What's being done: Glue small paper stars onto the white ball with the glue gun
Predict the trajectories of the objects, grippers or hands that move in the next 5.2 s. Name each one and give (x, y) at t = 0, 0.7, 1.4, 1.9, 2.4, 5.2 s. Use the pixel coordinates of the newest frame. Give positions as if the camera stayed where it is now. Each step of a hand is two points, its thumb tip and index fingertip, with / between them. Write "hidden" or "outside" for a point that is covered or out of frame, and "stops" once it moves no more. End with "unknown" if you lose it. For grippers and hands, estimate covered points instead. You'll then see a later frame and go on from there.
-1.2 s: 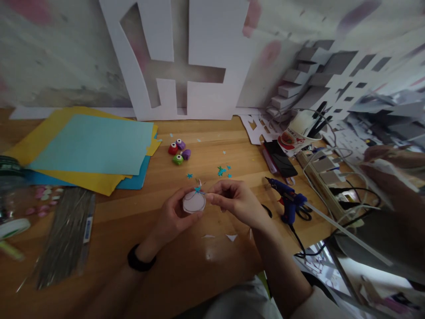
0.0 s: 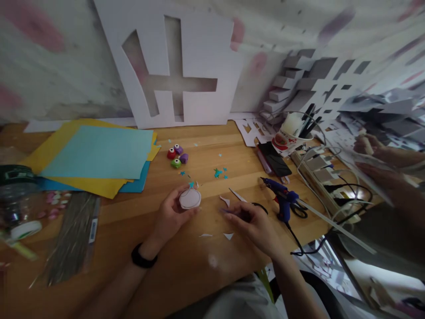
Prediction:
white round craft piece with star decorations: (190, 199) (176, 194) (172, 220) (196, 193) (195, 198) (197, 205)
blue hot glue gun: (282, 194) (282, 194) (282, 194) (279, 195) (295, 214) (243, 212)
purple tweezers: (230, 212) (220, 217) (225, 215) stops
left hand: (200, 207)/(190, 188) (183, 203)/(174, 179) (149, 231)/(196, 174) (213, 201)/(198, 178) (210, 207)/(194, 188) (210, 213)/(204, 190)
right hand: (225, 215)/(226, 217) (222, 220)/(218, 220) (259, 221)/(258, 228) (270, 199)/(271, 200) (279, 216)/(273, 212) (234, 214)/(234, 207)

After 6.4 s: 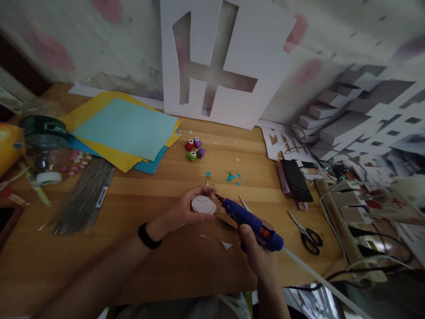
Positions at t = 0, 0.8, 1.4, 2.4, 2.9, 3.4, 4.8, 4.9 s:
white round craft piece with star decorations: (203, 205) (203, 204) (203, 204) (203, 205) (200, 203) (196, 199) (201, 198) (201, 198)
blue hot glue gun: hidden (250, 229) (247, 230) (248, 229) (297, 225) stops
purple tweezers: (227, 222) (227, 222) (227, 222) (227, 222) (227, 222) (227, 222) (252, 189) (246, 186)
left hand: (215, 219)/(214, 191) (216, 217)/(214, 191) (215, 217)/(214, 191) (214, 218)/(212, 189) (208, 212)/(210, 187) (203, 206)/(205, 183) (204, 203)/(209, 186) (204, 204)/(208, 186)

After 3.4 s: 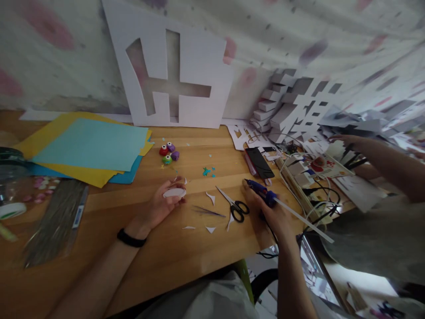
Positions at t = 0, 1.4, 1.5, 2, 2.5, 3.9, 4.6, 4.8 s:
purple tweezers: (209, 212) (224, 176) (220, 176) (214, 159) (213, 159) (212, 166) (214, 187) (211, 189)
small green paper star: (205, 168) (205, 168) (205, 168) (205, 168) (205, 168) (199, 180) stops
right hand: (257, 196)/(263, 200) (222, 177)/(222, 178) (218, 176)/(217, 175) (208, 165)/(210, 167) (207, 166)/(209, 169) (206, 171)/(207, 173) (212, 185)/(216, 193) (210, 187)/(217, 196)

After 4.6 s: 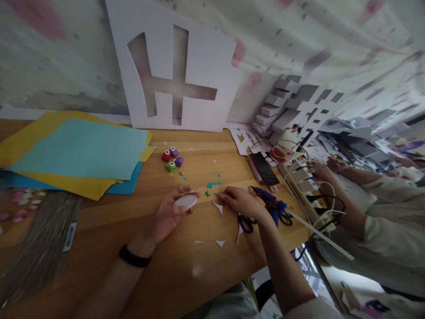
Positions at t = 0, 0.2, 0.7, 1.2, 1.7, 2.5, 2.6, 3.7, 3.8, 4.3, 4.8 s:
white round craft piece with star decorations: (185, 202) (186, 201) (186, 202) (187, 202) (191, 205) stops
purple tweezers: (220, 196) (218, 198) (216, 198) (216, 196) (218, 196) (207, 198) (208, 198) (215, 200) (210, 202) stops
small green paper star: (207, 194) (207, 194) (207, 194) (208, 191) (207, 190) (193, 193) (193, 194) (196, 194) (196, 193) (199, 195) (201, 197)
left hand: (188, 208)/(191, 191) (188, 208)/(190, 191) (189, 208)/(192, 191) (190, 208)/(192, 191) (195, 209)/(198, 196) (196, 211)/(200, 199) (196, 212)/(201, 199) (199, 212)/(199, 197) (199, 213)/(198, 195) (199, 215)/(198, 192) (199, 215)/(198, 191)
right hand: (220, 194)/(224, 203) (217, 196)/(225, 206) (212, 194)/(217, 208) (213, 194)/(216, 205) (215, 194)/(220, 207) (203, 195)/(211, 210) (204, 195)/(211, 210) (214, 198)/(213, 206) (210, 201)/(210, 210) (207, 201)/(208, 212) (206, 203)/(206, 212)

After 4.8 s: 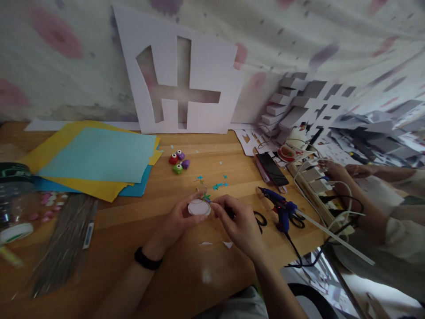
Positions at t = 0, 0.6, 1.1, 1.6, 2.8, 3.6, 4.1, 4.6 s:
white round craft piece with star decorations: (199, 208) (189, 198) (178, 199) (190, 208) (195, 212) (191, 202) (187, 205) (191, 201)
blue hot glue gun: (281, 205) (281, 205) (281, 205) (281, 205) (281, 205) (281, 205) (279, 204) (287, 224)
purple tweezers: (216, 204) (221, 206) (233, 212) (210, 221) (229, 207) (230, 222) stops
small green paper star: (207, 198) (196, 193) (178, 213) (188, 198) (197, 201) (201, 191) (195, 191) (188, 184)
left hand: (206, 216)/(205, 193) (199, 202)/(190, 181) (184, 204)/(170, 184) (198, 214)/(190, 196) (201, 218)/(196, 201) (202, 208)/(190, 190) (203, 209)/(188, 197) (202, 206)/(194, 192)
right hand: (213, 204)/(213, 213) (222, 206)/(219, 213) (235, 214)/(228, 222) (210, 221)/(205, 225) (224, 207)/(218, 207) (277, 227)/(288, 247) (269, 204)/(274, 208) (264, 223)/(259, 227)

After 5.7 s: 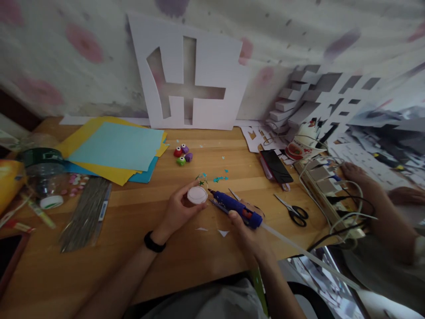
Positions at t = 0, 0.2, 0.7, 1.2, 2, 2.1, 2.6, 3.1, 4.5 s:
blue hot glue gun: (236, 209) (236, 210) (236, 209) (237, 209) (238, 210) (238, 210) (238, 210) (238, 212) (270, 197)
small green paper star: (199, 178) (199, 178) (198, 179) (198, 179) (198, 180) (197, 180) (196, 179) (193, 177) (188, 181)
right hand: (228, 208)/(229, 216) (227, 209)/(229, 216) (226, 210)/(228, 215) (227, 210)/(226, 210) (227, 210)/(225, 210) (227, 210)/(225, 212) (227, 210)/(226, 216) (228, 213)/(232, 224) (260, 195)/(261, 200)

